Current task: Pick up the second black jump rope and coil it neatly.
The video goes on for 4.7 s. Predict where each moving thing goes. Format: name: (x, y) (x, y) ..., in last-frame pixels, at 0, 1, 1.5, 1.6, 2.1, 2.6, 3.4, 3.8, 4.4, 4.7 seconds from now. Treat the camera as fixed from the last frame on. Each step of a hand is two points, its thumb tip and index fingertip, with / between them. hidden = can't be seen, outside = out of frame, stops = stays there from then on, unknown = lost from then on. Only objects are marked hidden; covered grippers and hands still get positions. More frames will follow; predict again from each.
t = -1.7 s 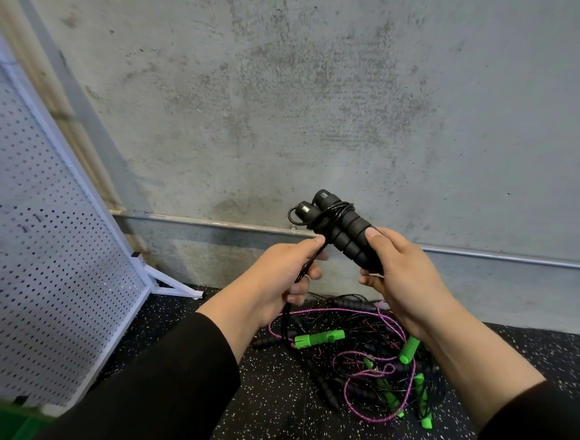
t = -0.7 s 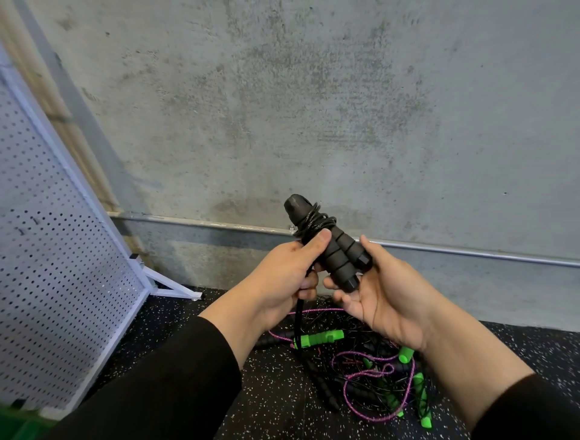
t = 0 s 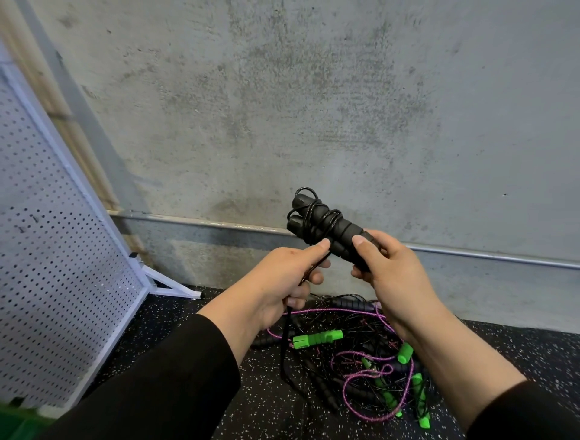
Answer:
black jump rope with foam handles: (330, 229) (322, 236) (332, 231) (335, 232) (331, 235) (334, 231) (329, 235) (330, 236) (352, 217) (333, 226)
left hand: (327, 240)/(330, 267) (320, 220)/(315, 250) (321, 228)/(322, 252) (321, 229)/(323, 252) (318, 229)/(308, 247) (320, 227)/(319, 246) (324, 230)/(323, 254) (322, 231)/(315, 255) (328, 251)/(332, 255) (327, 246)/(329, 260)
right hand: (355, 236)/(345, 235) (367, 232)/(325, 255) (357, 238)/(352, 238) (360, 235)/(360, 234) (356, 234)/(337, 245) (352, 238)/(345, 231) (328, 269)/(341, 235) (358, 236)/(322, 258) (378, 225)/(357, 227) (351, 240)/(346, 222)

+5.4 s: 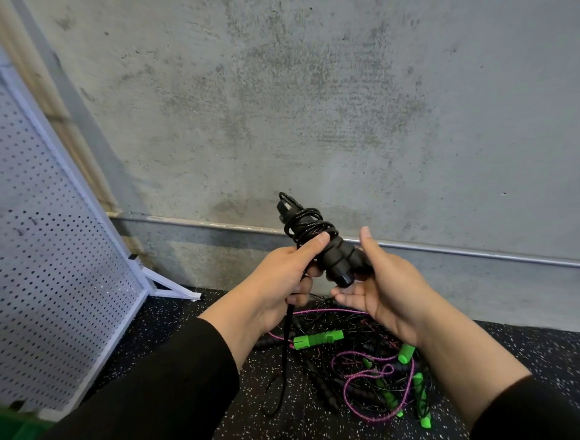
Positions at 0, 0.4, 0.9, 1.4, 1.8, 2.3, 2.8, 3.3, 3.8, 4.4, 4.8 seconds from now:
black jump rope with foam handles: (323, 241) (335, 230) (336, 233) (325, 235) (316, 245) (333, 245) (333, 252) (332, 236) (345, 236) (326, 250) (337, 249)
left hand: (328, 236)/(323, 260) (329, 234)/(329, 259) (314, 224)/(324, 256) (311, 222)/(315, 251) (312, 224)/(309, 254) (325, 226)/(325, 256) (325, 232)/(318, 259) (324, 235)/(318, 260) (331, 240)/(332, 257) (324, 234)/(320, 263) (332, 241)/(329, 265)
right hand: (355, 233)/(325, 256) (344, 249)/(346, 243) (347, 257)/(357, 240) (334, 248)/(341, 244) (313, 275)/(329, 254) (324, 266)/(335, 233) (348, 242)/(324, 263) (342, 244)/(340, 228) (360, 228)/(339, 244) (325, 265)/(335, 224) (326, 277)/(344, 228)

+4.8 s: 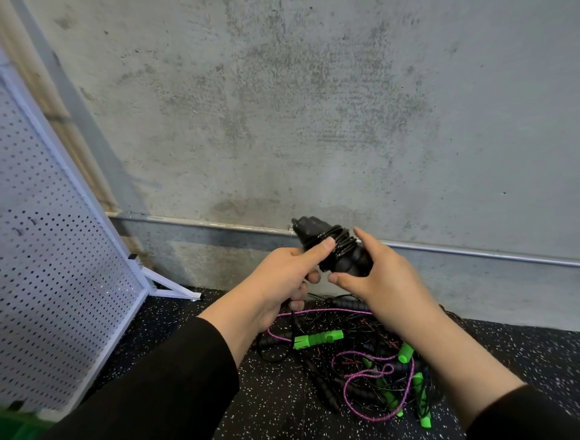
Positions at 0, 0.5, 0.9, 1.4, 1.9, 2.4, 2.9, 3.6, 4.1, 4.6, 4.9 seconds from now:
black jump rope with foam handles: (337, 249) (345, 261) (347, 245) (343, 249) (334, 249) (344, 245) (348, 249) (337, 253) (338, 250) (341, 255) (338, 260)
left hand: (332, 240)/(330, 264) (333, 247)/(324, 269) (330, 248)/(331, 261) (327, 252)/(334, 262) (309, 254)/(322, 250) (316, 246)/(323, 252) (325, 229)/(332, 218) (319, 227)/(324, 207) (318, 226)/(325, 207) (325, 231)/(330, 213) (326, 236)/(331, 216)
right hand: (326, 276)/(345, 228) (349, 246)/(330, 263) (347, 244)/(352, 233) (341, 243)/(353, 228) (333, 250)/(338, 213) (329, 256)/(343, 221) (345, 240)/(344, 224) (342, 245)/(343, 222) (348, 244)/(348, 239) (349, 238)/(345, 227) (346, 243)/(339, 236)

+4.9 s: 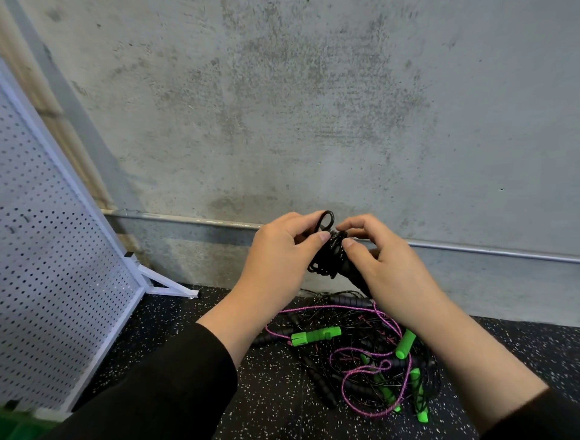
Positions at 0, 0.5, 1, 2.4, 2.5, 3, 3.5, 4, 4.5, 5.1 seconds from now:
black jump rope with foam handles: (335, 257) (334, 264) (335, 254) (327, 260) (326, 259) (326, 258) (331, 266) (334, 271) (336, 273) (329, 273)
left hand: (324, 232)/(329, 212) (326, 235)/(332, 217) (320, 236)/(332, 220) (320, 227)/(322, 205) (319, 226)/(319, 205) (317, 223)/(318, 200) (328, 236)/(334, 215) (331, 243)/(341, 228) (332, 249)/(335, 234) (326, 253)/(342, 248)
right hand: (344, 239)/(337, 232) (336, 248)/(338, 230) (319, 268)/(335, 242) (327, 257)/(332, 244) (328, 258)/(330, 247) (324, 269)/(334, 236) (344, 253)/(342, 250) (348, 254)/(344, 250) (347, 256)/(343, 258) (344, 253)/(339, 255)

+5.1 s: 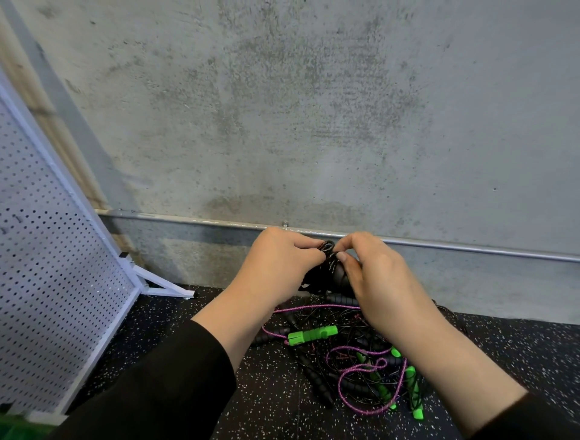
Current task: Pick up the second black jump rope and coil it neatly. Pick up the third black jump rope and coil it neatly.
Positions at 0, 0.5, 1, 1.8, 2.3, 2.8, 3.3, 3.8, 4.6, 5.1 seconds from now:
black jump rope with foam handles: (327, 272) (335, 268) (335, 266) (327, 290) (331, 292) (324, 264) (329, 267) (307, 365) outside outside
left hand: (324, 253)/(340, 248) (327, 244)/(331, 255) (328, 237)/(336, 222) (318, 253)/(324, 244) (318, 241)/(323, 229) (307, 223)/(317, 211) (321, 235)/(333, 229) (344, 290)/(356, 287) (300, 392)/(303, 390) outside
right hand: (341, 252)/(336, 255) (345, 247)/(340, 251) (344, 245)/(341, 243) (338, 263)/(330, 269) (334, 280)/(323, 275) (331, 246)/(331, 246) (343, 248)/(340, 252) (365, 222)/(359, 231) (329, 430)/(343, 427) outside

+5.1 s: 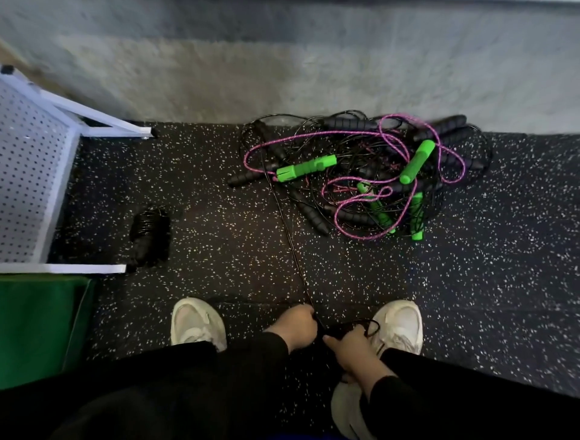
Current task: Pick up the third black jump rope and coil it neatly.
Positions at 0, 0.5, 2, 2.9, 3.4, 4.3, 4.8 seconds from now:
black jump rope with foam handles: (339, 334) (326, 262) hidden hidden hidden hidden hidden
left hand: (309, 322)/(313, 320) (316, 278)/(310, 258) outside outside unknown
right hand: (324, 337)/(354, 335) (327, 270)/(344, 245) outside unknown

